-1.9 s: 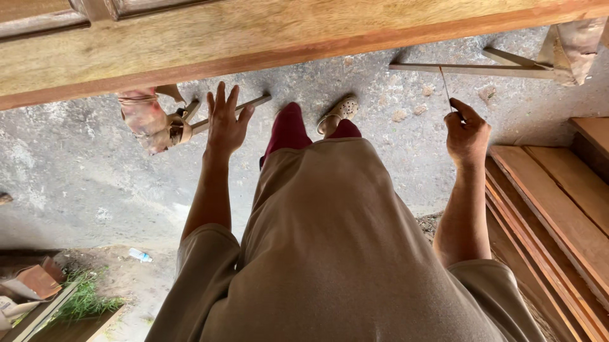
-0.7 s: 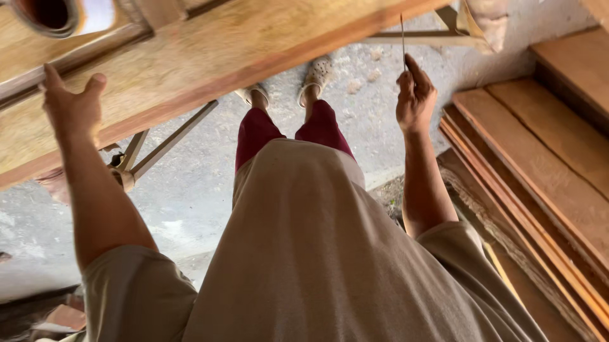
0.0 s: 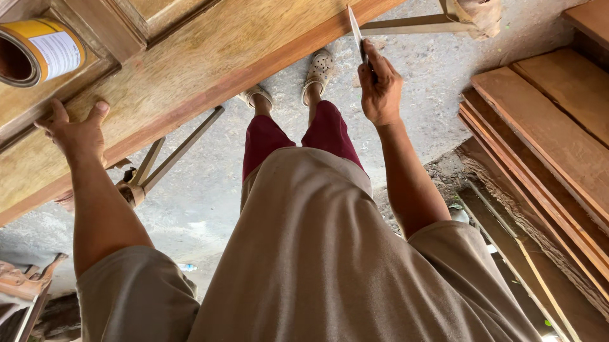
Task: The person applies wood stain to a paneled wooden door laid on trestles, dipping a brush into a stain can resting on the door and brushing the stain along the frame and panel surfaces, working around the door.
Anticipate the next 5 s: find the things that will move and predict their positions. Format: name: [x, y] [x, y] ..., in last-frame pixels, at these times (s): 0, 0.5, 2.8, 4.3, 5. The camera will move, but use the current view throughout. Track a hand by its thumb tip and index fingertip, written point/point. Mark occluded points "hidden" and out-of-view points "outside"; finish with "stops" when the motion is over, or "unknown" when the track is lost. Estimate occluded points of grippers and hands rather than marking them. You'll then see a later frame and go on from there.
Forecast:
knife with dark handle: [362, 46] [364, 37] [325, 50] [327, 48] [340, 45]
left hand: [108, 106]/[49, 99] [104, 108]/[49, 101] [148, 10]/outside [105, 105]/[52, 100] [107, 104]/[54, 100]
right hand: [365, 65]/[368, 40] [371, 63]/[368, 39] [343, 76]/[336, 52] [333, 76]/[331, 50] [347, 71]/[341, 47]

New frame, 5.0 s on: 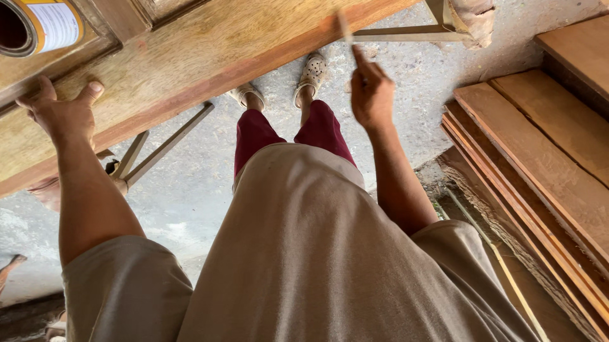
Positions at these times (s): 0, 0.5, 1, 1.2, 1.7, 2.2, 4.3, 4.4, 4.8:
knife with dark handle: [351, 45] [371, 38] [345, 59] [347, 63] [378, 52] [370, 76] [316, 64] [297, 66] [262, 53]
right hand: [356, 71]/[352, 47] [366, 69]/[366, 44] [353, 78]/[355, 50] [356, 85]/[358, 58] [378, 77]/[386, 51] [363, 92]/[373, 71] [328, 73]/[320, 62] [312, 76]/[304, 67] [273, 57]/[264, 48]

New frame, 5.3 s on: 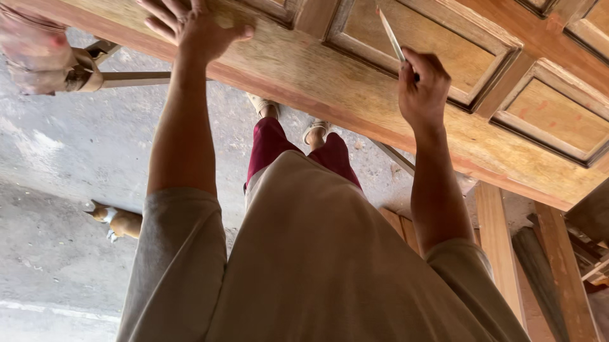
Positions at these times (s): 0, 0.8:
left hand: [254, 34]/outside [230, 47]/outside
right hand: [406, 61]/[403, 51] [391, 19]/[383, 27]

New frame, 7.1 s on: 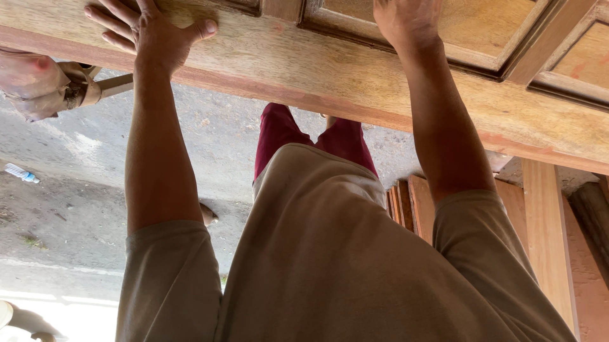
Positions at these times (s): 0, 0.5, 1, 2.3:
knife with dark handle: hidden hidden [393, 2] outside
left hand: [215, 32]/outside [216, 30]/outside [210, 34]/outside [193, 34]/outside

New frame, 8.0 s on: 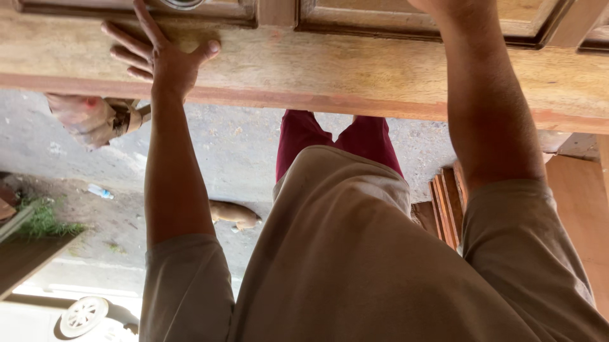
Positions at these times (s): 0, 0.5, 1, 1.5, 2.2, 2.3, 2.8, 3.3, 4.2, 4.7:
left hand: [210, 56]/[130, 6] [218, 51]/[134, 2] [244, 31]/outside [254, 24]/outside [247, 32]/outside [243, 36]/outside [246, 27]/outside [243, 18]/outside [236, 22]/outside [225, 39]/outside

